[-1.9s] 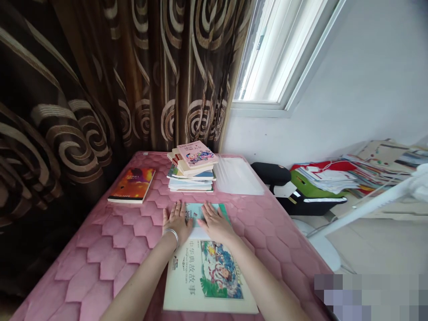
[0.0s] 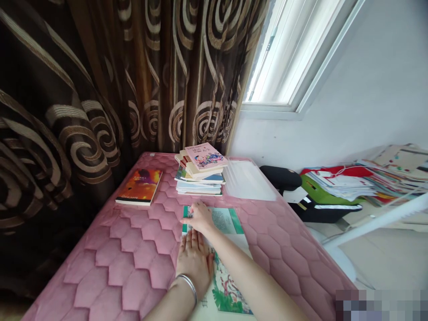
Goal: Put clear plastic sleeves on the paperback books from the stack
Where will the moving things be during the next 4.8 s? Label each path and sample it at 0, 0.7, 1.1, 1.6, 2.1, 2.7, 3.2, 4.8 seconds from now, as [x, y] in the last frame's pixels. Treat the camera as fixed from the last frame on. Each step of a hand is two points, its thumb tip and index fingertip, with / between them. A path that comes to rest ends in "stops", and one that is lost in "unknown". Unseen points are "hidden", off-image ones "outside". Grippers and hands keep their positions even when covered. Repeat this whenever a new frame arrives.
right hand: [181, 218]/[190, 213] [210, 224]/[209, 218] [230, 229]/[226, 235] [237, 223]/[239, 221] [235, 215]/[240, 216] [232, 207]/[240, 215] [232, 214]/[240, 219] [236, 226]/[239, 226]

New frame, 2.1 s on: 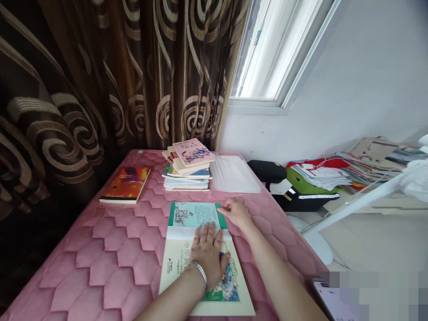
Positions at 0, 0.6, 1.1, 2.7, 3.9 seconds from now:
green paperback book: [201, 248] [200, 247] [201, 247] [202, 247] [198, 239]
clear plastic book sleeve: [197, 216] [196, 216] [197, 217] [199, 217] [193, 208]
right hand: [220, 209]/[225, 210] [217, 201]/[225, 209] [218, 208]/[225, 212] [220, 220]/[224, 219] [219, 240]/[218, 229]

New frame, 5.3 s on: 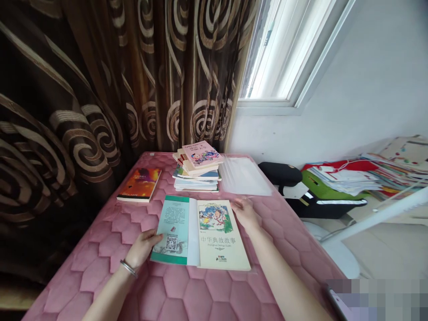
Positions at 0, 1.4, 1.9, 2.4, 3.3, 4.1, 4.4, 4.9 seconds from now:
green paperback book: [201, 233] [215, 234] [217, 232] [218, 229] [209, 234] stops
clear plastic book sleeve: [176, 230] [204, 227] [216, 229] [218, 227] [209, 232] [208, 233] [208, 233] [211, 231]
left hand: [167, 236]/[166, 239] [201, 216]/[200, 203] [225, 234]/[215, 211] [190, 218]/[190, 212] unknown
right hand: [232, 202]/[232, 199] [204, 222]/[196, 212] [228, 203]/[216, 205] [224, 200]/[216, 201] [222, 213]/[220, 203] [223, 217]/[220, 208] stops

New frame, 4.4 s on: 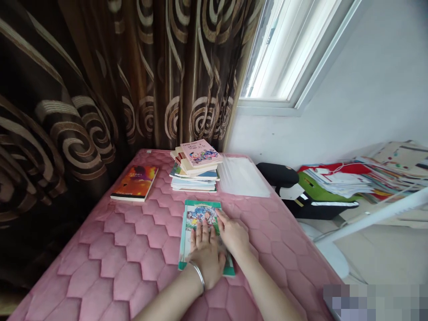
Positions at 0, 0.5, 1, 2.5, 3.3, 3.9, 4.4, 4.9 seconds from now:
green paperback book: [205, 235] [206, 233] [207, 234] [204, 233] [204, 233] [205, 227] [213, 199] [203, 229]
clear plastic book sleeve: [205, 234] [208, 232] [208, 232] [204, 231] [205, 231] [206, 225] [217, 193] [203, 217]
left hand: [224, 247]/[213, 223] [211, 214]/[202, 201] [199, 215]/[192, 201] [196, 245]/[195, 224] [187, 226]/[185, 218] [187, 223]/[184, 216] [172, 217]/[171, 213] [173, 218]/[174, 217]
right hand: [220, 219]/[217, 208] [220, 218]/[217, 209] [220, 218]/[217, 209] [211, 229]/[215, 215] [211, 227]/[216, 214] [215, 224]/[211, 220] [226, 211]/[220, 201] [218, 246]/[202, 238]

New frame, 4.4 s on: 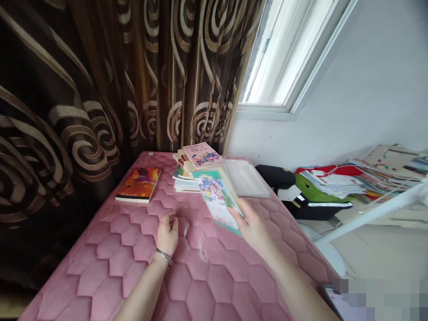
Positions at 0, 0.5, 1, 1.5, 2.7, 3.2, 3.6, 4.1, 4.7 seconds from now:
green paperback book: [218, 200] [208, 230] [209, 231] stops
clear plastic book sleeve: [222, 194] [208, 218] [209, 219] [208, 217] [206, 211] [208, 211] [209, 211] [208, 211] [209, 204]
left hand: [178, 218]/[177, 214] [179, 219]/[179, 218] [180, 223]/[183, 221] [173, 218]/[177, 213] [188, 225]/[185, 214] [193, 242]/[195, 225] [188, 257]/[194, 228] [188, 253]/[196, 230] [185, 221]/[186, 222]
right hand: [231, 211]/[225, 202] [222, 246]/[207, 238] [223, 255]/[213, 243] [228, 240]/[221, 239] [224, 209]/[220, 207] [235, 261]/[223, 233] [236, 252]/[225, 236] [235, 254]/[226, 240] [239, 221]/[235, 221]

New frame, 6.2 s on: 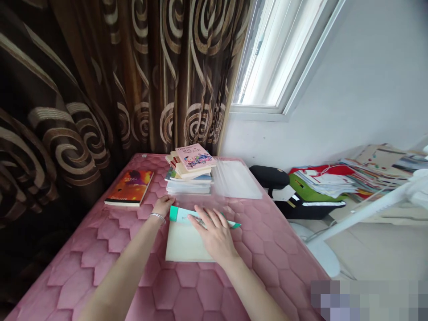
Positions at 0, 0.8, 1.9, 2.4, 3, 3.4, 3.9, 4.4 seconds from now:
left hand: [179, 195]/[176, 201] [174, 203]/[175, 202] [178, 210]/[173, 199] [177, 211]/[173, 201] stops
right hand: [199, 226]/[187, 216] [191, 230]/[186, 218] [218, 212]/[228, 197] [221, 214]/[223, 203] [218, 213]/[224, 203] [221, 213]/[225, 205] [222, 214]/[225, 221] [223, 213]/[225, 222]

